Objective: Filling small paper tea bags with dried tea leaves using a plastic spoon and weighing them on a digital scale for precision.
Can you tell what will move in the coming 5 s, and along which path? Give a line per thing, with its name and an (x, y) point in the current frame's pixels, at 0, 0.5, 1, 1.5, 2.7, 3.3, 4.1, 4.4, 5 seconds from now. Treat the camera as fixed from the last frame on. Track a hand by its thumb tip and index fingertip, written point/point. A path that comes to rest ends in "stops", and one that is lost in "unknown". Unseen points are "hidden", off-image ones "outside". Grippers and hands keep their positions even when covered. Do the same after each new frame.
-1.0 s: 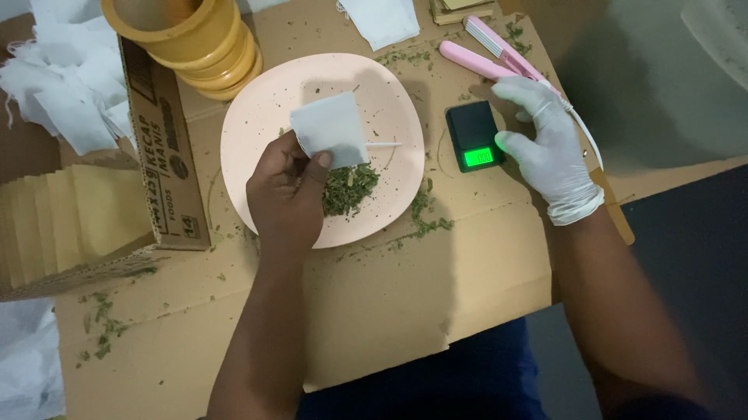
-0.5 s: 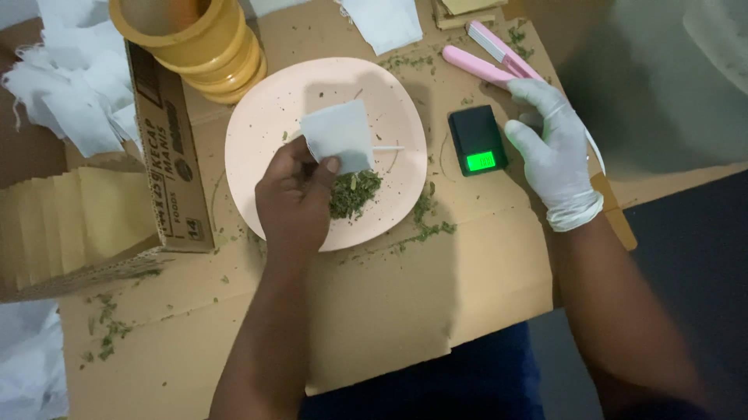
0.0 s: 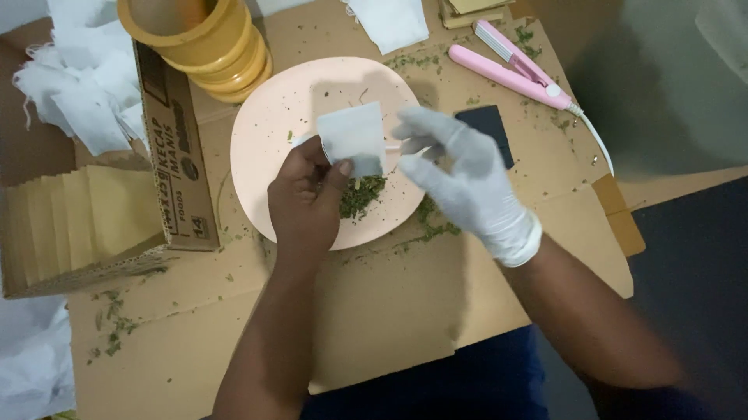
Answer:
white paper tea bag: (353, 139) (366, 135) (475, 109) (482, 117) stops
right hand: (396, 162)/(401, 114) (386, 149)/(384, 104) (480, 118)/(464, 72) (502, 120)/(499, 70) (540, 94)/(539, 65) (541, 96)/(537, 66) (541, 94)/(537, 67) (535, 92)/(541, 54) (473, 92)/(467, 101)

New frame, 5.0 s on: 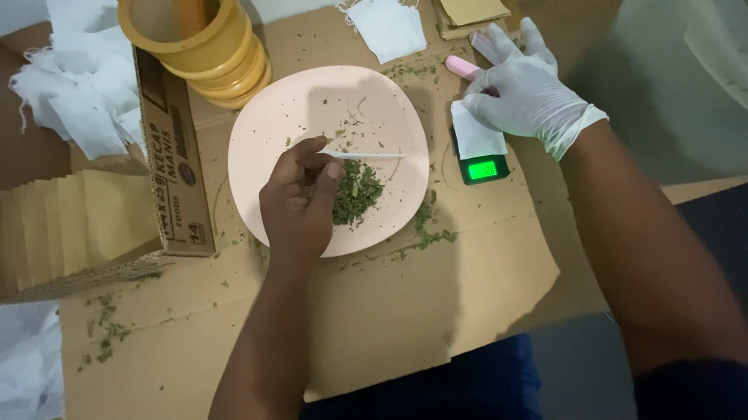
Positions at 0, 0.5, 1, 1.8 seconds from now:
white paper tea bag: (478, 129) (478, 128) (359, 190) (249, 152)
left hand: (333, 167)/(324, 142) (336, 168)/(329, 146) (330, 207)/(347, 136) (296, 154)/(264, 115)
right hand: (470, 100)/(464, 109) (480, 73)/(517, 104) (358, 164)/(354, 167) (484, 66)/(509, 83)

